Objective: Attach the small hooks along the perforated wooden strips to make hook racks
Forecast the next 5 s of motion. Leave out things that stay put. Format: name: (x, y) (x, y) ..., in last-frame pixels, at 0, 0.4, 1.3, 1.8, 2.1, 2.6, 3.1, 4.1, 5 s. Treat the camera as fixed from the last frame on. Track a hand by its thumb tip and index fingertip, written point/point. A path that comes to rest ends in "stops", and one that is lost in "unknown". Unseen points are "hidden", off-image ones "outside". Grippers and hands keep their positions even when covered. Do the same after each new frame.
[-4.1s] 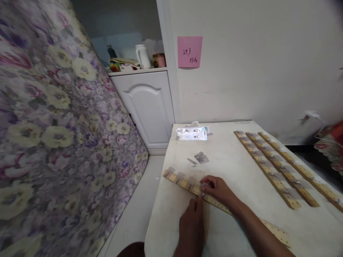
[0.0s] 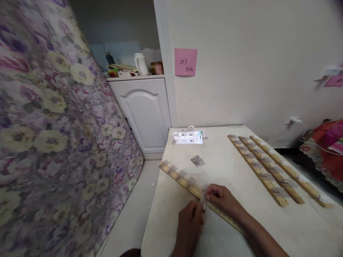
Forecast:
small hook with clear pad: (204, 201) (202, 192) (202, 191) (202, 192) (202, 192) (201, 192) (201, 192) (197, 184) (197, 184)
left hand: (201, 206)/(202, 218) (196, 201)/(199, 204) (195, 212)/(197, 196) (196, 212)/(197, 197) unknown
right hand: (206, 196)/(208, 199) (205, 190)/(207, 192) (204, 188)/(206, 190) (204, 188)/(206, 190) (204, 188)/(206, 190) (203, 188)/(206, 190) (203, 192)/(204, 188) (208, 195)/(210, 192) (212, 205)/(216, 202)

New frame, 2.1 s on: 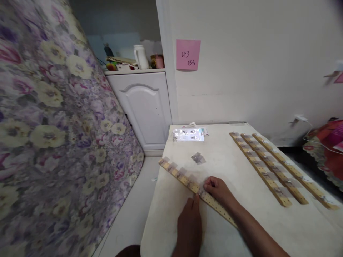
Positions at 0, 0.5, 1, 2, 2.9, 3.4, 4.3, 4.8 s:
small hook with clear pad: (203, 191) (202, 191) (201, 190) (198, 182) stops
small hook with clear pad: hidden hidden hidden hidden hidden hidden (197, 159) (214, 171)
small hook with clear pad: hidden hidden hidden hidden hidden hidden (197, 160) (212, 172)
right hand: (204, 186)/(207, 188) (204, 187)/(207, 189) (203, 190)/(205, 186) (209, 194)/(210, 190) (213, 203)/(216, 201) (212, 196)/(213, 196) (204, 157)/(204, 159) (222, 170)/(223, 173)

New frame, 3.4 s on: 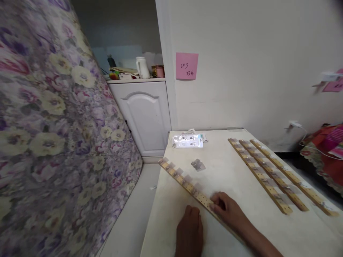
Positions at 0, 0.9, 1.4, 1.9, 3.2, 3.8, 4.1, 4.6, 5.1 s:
small hook with clear pad: hidden (197, 165) (214, 178) (219, 187) (210, 201) (210, 197) stops
small hook with clear pad: hidden (197, 167) (213, 179) (217, 180) stops
left hand: (196, 215)/(202, 219) (196, 216)/(201, 217) (196, 214)/(201, 218) (204, 212)/(207, 212) (203, 212)/(205, 214) (199, 211)/(203, 204) (199, 218)/(203, 203) (201, 219)/(205, 204) (199, 223)/(205, 205)
right hand: (213, 205)/(215, 204) (204, 163)/(204, 165) (223, 177)/(223, 180) (223, 182)/(225, 186) (214, 197)/(215, 198) (213, 197)/(213, 195) stops

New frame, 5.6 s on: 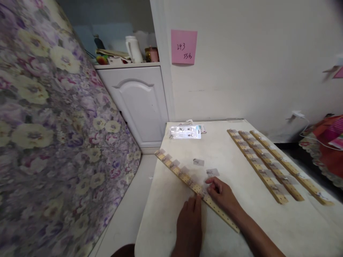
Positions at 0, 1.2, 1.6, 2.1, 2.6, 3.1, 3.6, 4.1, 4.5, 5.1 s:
left hand: (193, 213)/(199, 196) (193, 211)/(200, 196) (193, 210)/(200, 195) (187, 204)/(189, 192) (184, 205)/(187, 187) (184, 206)/(188, 188) (184, 204)/(187, 187) (185, 204)/(187, 187) stops
right hand: (209, 189)/(207, 185) (206, 189)/(206, 185) (206, 189)/(205, 184) (208, 179)/(205, 179) (201, 179)/(200, 180) (201, 179)/(198, 181) (201, 179)/(197, 180) (197, 181)/(198, 181) (195, 181)/(198, 181) (193, 183)/(197, 180)

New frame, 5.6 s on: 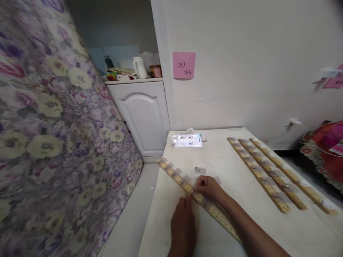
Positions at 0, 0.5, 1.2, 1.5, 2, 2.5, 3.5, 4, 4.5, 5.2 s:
small hook with clear pad: (217, 180) (217, 180) (217, 180) (217, 180) (214, 180) (216, 180) (224, 210) stops
left hand: (189, 207)/(190, 197) (191, 211)/(194, 205) (197, 218)/(202, 204) (197, 218)/(202, 203) (196, 214)/(200, 203) (196, 214)/(200, 204) (209, 237)/(218, 219) (210, 234)/(219, 218) stops
right hand: (196, 189)/(199, 189) (218, 183)/(219, 186) (208, 198)/(208, 193) (208, 197)/(209, 192) (217, 182)/(218, 176) (222, 180)/(221, 182) (221, 205)/(221, 207) (220, 204)/(222, 207) (220, 205)/(223, 208) (221, 210)/(224, 209)

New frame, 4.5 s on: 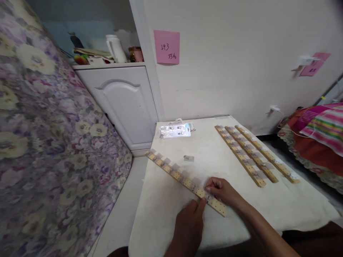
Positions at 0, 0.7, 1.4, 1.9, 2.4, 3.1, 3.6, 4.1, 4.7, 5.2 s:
small hook with clear pad: (189, 158) (189, 158) (189, 158) (189, 158) (189, 158) (189, 158) (187, 158) (212, 165) (225, 199) (224, 200)
left hand: (197, 215)/(205, 200) (198, 214)/(205, 200) (197, 213)/(204, 199) (197, 213)/(204, 199) (196, 213)/(204, 198) (195, 214)/(203, 200) (195, 212)/(201, 198) (194, 211)/(201, 201) (212, 229)/(221, 213) (211, 227)/(219, 210)
right hand: (206, 189)/(209, 191) (207, 193)/(210, 191) (205, 191)/(208, 190) (206, 191)/(207, 190) (206, 195)/(207, 188) (207, 178)/(208, 178) (191, 162)/(191, 158) (213, 165)/(214, 166) (223, 196)/(223, 197) (222, 195)/(222, 196)

